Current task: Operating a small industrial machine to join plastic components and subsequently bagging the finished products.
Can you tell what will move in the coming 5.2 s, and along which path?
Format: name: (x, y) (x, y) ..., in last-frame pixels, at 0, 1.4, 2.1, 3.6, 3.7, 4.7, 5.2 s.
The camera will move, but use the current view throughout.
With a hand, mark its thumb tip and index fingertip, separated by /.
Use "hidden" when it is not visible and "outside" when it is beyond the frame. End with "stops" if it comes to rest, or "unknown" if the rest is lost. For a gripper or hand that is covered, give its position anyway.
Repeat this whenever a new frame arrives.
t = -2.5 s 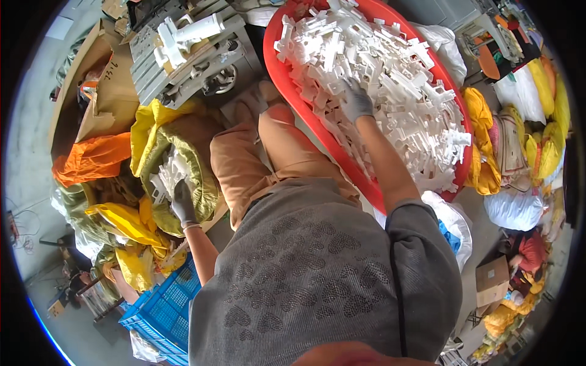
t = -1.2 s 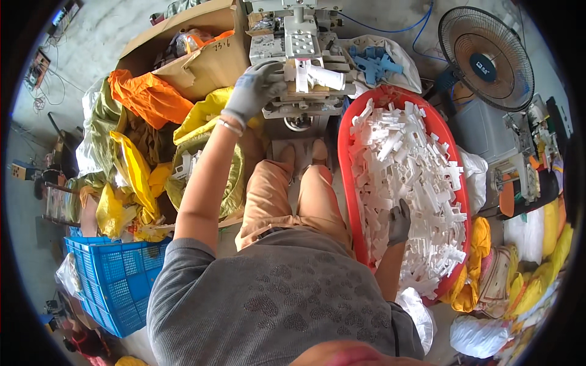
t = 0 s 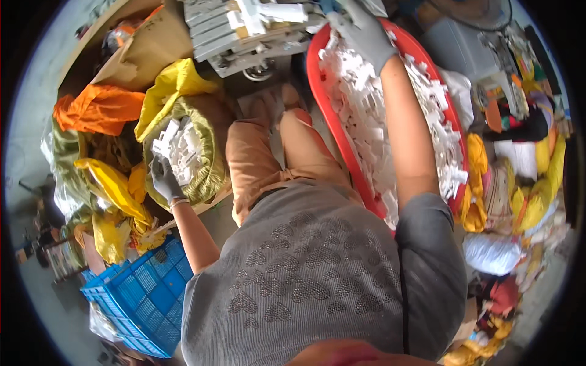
white plastic toy gun shell: hidden (360, 124) (390, 101) (274, 14) (274, 14) (274, 14) (230, 21)
white plastic toy gun shell: hidden hidden hidden (369, 131) (366, 133) (382, 122) (356, 28)
left hand: (163, 159)/(157, 157) (188, 155)/(186, 150) (244, 25)/(237, 8) (198, 143)/(198, 137) (198, 143)/(197, 137) (236, 32)/(227, 14) (213, 50)/(199, 32)
right hand: (334, 20)/(328, 0) (365, 127)/(362, 121) (395, 115)/(392, 106) (381, 140)/(376, 132) (380, 141)/(374, 134) (390, 138)/(380, 131) (369, 55)/(366, 39)

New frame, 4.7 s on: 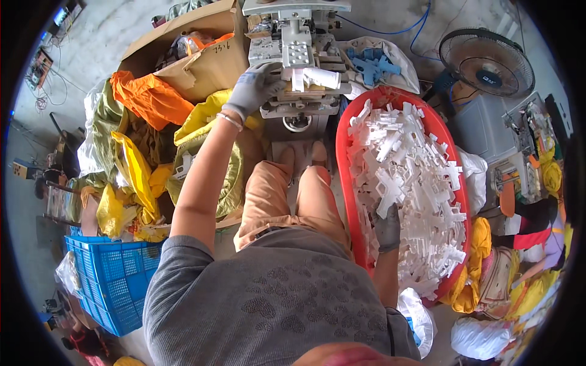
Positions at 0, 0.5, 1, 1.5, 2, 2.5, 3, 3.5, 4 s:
white plastic toy gun shell: (311, 78) (277, 73) (203, 159) hidden hidden hidden hidden hidden hidden
white plastic toy gun shell: (390, 189) (377, 98) (309, 74) (308, 73) (308, 73) (308, 73) (308, 73) (308, 72) (199, 128)
white plastic toy gun shell: hidden hidden hidden hidden (387, 186) (382, 192) (392, 191) (399, 150) (306, 73)
left hand: (281, 82)/(278, 65) (259, 92)/(253, 74) (191, 172)/(186, 167) (209, 180)/(210, 177) (220, 174)/(221, 170) (236, 132)/(238, 125) (262, 87)/(262, 78) (288, 77)/(284, 63) (193, 143)/(187, 137)
right hand: (395, 206)/(387, 198) (385, 124)/(385, 110) (334, 84)/(323, 66) (379, 202)/(379, 188) (395, 192)/(398, 183) (395, 205)/(394, 199) (405, 202)/(405, 195) (408, 165)/(409, 152) (333, 80)/(332, 70)

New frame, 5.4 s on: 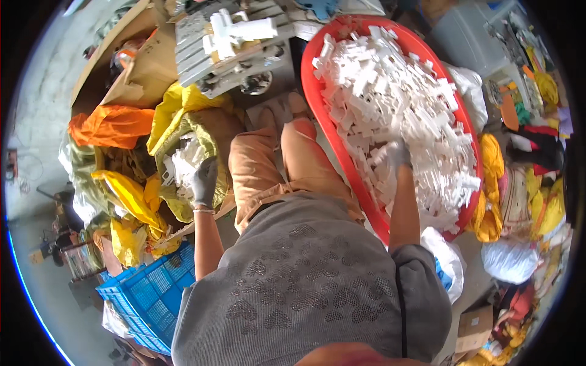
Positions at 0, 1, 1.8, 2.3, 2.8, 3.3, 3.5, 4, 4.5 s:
white plastic toy gun shell: (235, 32) (235, 32) (168, 149) hidden hidden hidden hidden hidden hidden
white plastic toy gun shell: hidden (391, 116) (240, 33) (237, 36) (237, 36) (237, 36) (237, 36) (237, 36) (205, 41)
white plastic toy gun shell: hidden hidden hidden hidden hidden hidden hidden (376, 117) (320, 32)
left hand: (213, 163)/(214, 157) (222, 51)/(213, 33) (174, 167)/(164, 162) (181, 175)/(177, 172) (199, 166)/(199, 161) (208, 160)/(207, 154) (206, 150)/(206, 144) (201, 64)/(193, 52) (196, 67)/(181, 58)
right hand: (389, 147)/(394, 136) (401, 137)/(403, 123) (280, 36)/(266, 22) (372, 130)/(375, 123) (380, 133)/(374, 135) (350, 140)/(359, 138) (354, 145)/(360, 138) (382, 133)/(380, 115) (343, 60)/(342, 35)

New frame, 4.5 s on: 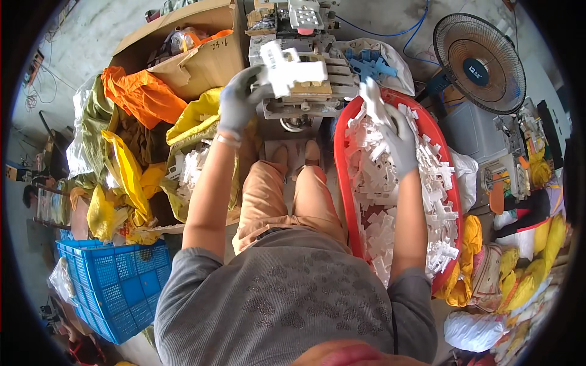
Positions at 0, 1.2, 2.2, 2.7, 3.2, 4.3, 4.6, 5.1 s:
white plastic toy gun shell: (374, 101) (315, 78) (315, 78) (315, 78) (266, 84) hidden hidden hidden
white plastic toy gun shell: hidden hidden (386, 195) (392, 182) (359, 93) (311, 77) stops
left hand: (265, 86)/(254, 71) (225, 175)/(224, 172) (234, 166)/(234, 160) (279, 86)/(276, 69) (245, 102)/(238, 89) (212, 185)/(209, 180) (219, 207)/(215, 206) (211, 201)/(207, 195)
right hand: (380, 127)/(384, 107) (353, 222)/(356, 209) (387, 204)/(393, 195) (400, 200)/(403, 191) (384, 117)/(382, 104) (395, 214)/(396, 211) (379, 201)/(381, 197) (394, 195)/(394, 186)

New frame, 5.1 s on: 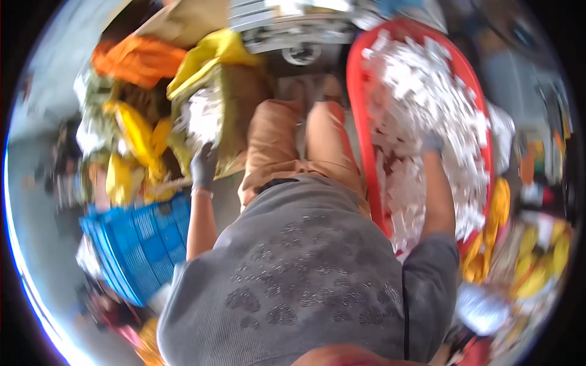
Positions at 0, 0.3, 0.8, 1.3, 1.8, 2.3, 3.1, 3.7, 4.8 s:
white plastic toy gun shell: outside outside outside outside (183, 96) hidden hidden hidden hidden
white plastic toy gun shell: hidden (406, 139) (412, 125) (391, 33) outside outside outside outside (189, 115)
white plastic toy gun shell: hidden hidden hidden hidden hidden hidden hidden (425, 123) outside
left hand: (214, 150)/(211, 143) (209, 126)/(208, 119) (245, 22)/(240, 7) (245, 12)/outside (184, 114)/(177, 110) (199, 136)/(197, 132) (224, 145)/(224, 140) (245, 21)/(243, 4) (185, 131)/(181, 128)
right hand: (422, 139)/(422, 129) (424, 140)/(426, 134) (419, 143)/(424, 134) (424, 72)/(424, 54) (343, 5)/outside (416, 117)/(413, 112) (391, 113)/(392, 100) (432, 144)/(438, 130) (349, 1)/outside

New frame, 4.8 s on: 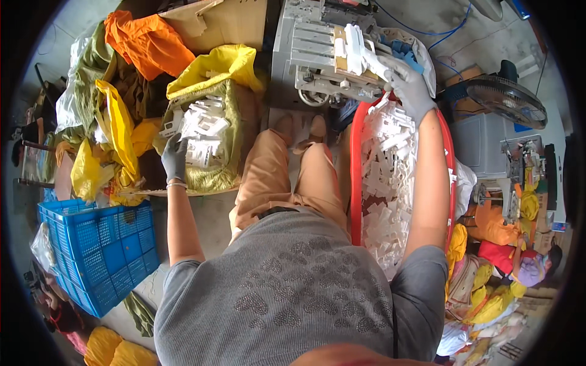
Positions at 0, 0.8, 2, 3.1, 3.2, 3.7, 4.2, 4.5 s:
olive green woven sack: (208, 137) (205, 145) (189, 149) (140, 151) (153, 146) (135, 137) (161, 148) (151, 175)
left hand: (184, 139)/(178, 135) (173, 158)/(162, 161) (127, 180)/(127, 168) (48, 182)/(55, 154) (66, 169)/(70, 150) (41, 169)/(42, 151) (86, 186)/(84, 173) (92, 235)/(85, 232)
right hand: (387, 72)/(380, 61) (240, 146)/(245, 129) (272, 127)/(264, 123) (241, 42)/(225, 43) (250, 57)/(235, 57) (241, 14)/(223, 14) (267, 56)/(256, 56) (218, 133)/(205, 120)

